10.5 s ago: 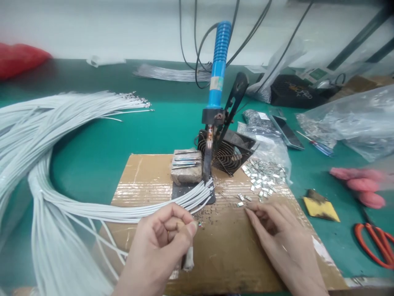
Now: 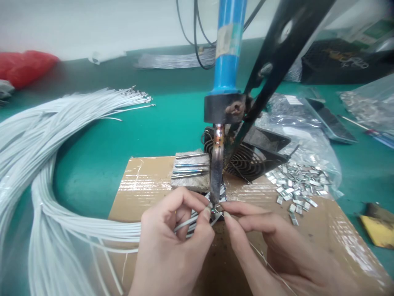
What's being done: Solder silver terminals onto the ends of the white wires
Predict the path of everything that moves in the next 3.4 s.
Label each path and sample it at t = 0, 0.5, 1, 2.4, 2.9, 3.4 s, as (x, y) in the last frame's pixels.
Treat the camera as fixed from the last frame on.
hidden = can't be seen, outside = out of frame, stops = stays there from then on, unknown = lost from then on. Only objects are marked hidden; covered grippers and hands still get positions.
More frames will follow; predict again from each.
white wire: (187, 224) (185, 225) (185, 225) hidden hidden (184, 235)
small silver terminal: hidden hidden (216, 211) (223, 251) hidden hidden
thin solder wire: hidden hidden (263, 262) outside hidden hidden

